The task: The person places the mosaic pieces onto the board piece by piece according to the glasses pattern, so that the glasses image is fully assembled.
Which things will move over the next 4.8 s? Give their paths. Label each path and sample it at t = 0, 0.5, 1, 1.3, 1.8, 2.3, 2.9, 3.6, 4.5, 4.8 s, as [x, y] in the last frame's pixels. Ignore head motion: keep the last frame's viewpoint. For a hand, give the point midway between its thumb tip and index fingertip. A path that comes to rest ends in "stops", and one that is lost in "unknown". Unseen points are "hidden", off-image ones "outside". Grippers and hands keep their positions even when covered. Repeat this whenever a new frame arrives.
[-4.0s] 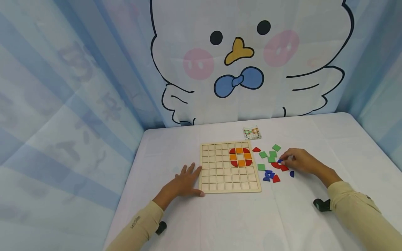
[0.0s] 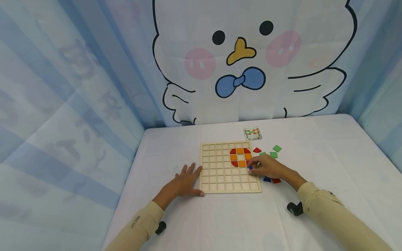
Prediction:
right hand: [248, 169] [248, 170] [251, 170] [250, 171] [255, 165] [278, 163] [288, 174] [288, 173] [292, 180] [289, 178]

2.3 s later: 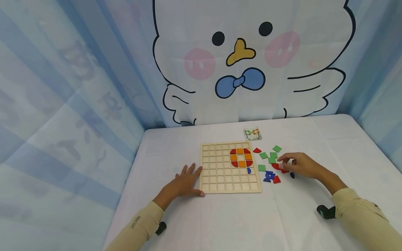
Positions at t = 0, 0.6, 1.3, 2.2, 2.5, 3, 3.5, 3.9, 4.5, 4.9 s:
blue semicircle tile: [292, 175] [292, 175] [291, 173] [295, 177] [292, 175] [280, 172] [262, 172] [252, 172] [252, 176] [252, 178]
right hand: [278, 164] [288, 174] [288, 173] [292, 180] [289, 178] [278, 174] [260, 175] [251, 175] [254, 178] [254, 178]

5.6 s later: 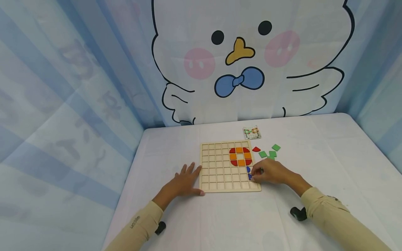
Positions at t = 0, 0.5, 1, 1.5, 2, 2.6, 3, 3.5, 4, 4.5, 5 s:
blue semicircle tile: [266, 179] [266, 179] [266, 179] [266, 179] [265, 180] [266, 181] [267, 181] [267, 181] [264, 181] [258, 180] [246, 181]
right hand: [252, 178] [254, 170] [265, 169] [264, 178] [264, 181] [264, 184] [265, 184] [264, 184] [261, 184] [255, 182] [244, 185]

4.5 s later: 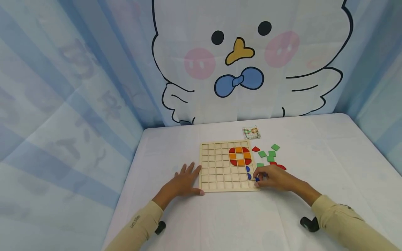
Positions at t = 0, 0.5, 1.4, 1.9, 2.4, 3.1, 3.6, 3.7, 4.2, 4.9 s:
blue semicircle tile: [258, 179] [246, 181] [246, 184] stops
right hand: [255, 182] [244, 184] [246, 185] [246, 185] [254, 164] [272, 146] [273, 146] [273, 146] [275, 147] [268, 144]

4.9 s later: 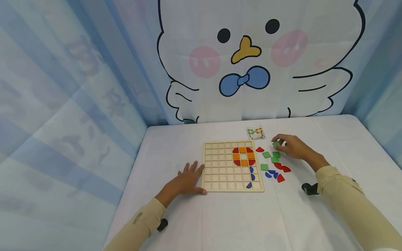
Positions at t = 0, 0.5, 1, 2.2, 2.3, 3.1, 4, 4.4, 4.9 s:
green square tile: [276, 144] [260, 145] [245, 147] [229, 156] stops
right hand: [273, 145] [258, 146] [245, 148] [229, 156] [229, 157] [230, 156] [275, 152] [274, 155] [276, 155]

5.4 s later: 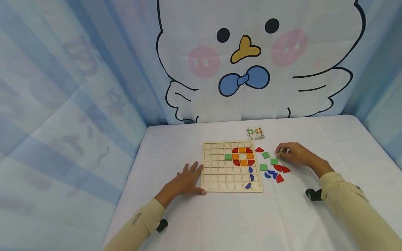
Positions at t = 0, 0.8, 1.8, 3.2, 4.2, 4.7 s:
green square tile: [278, 154] [269, 152] [230, 152] [221, 157] stops
right hand: [276, 155] [267, 152] [231, 152] [221, 157] [256, 146] [260, 148]

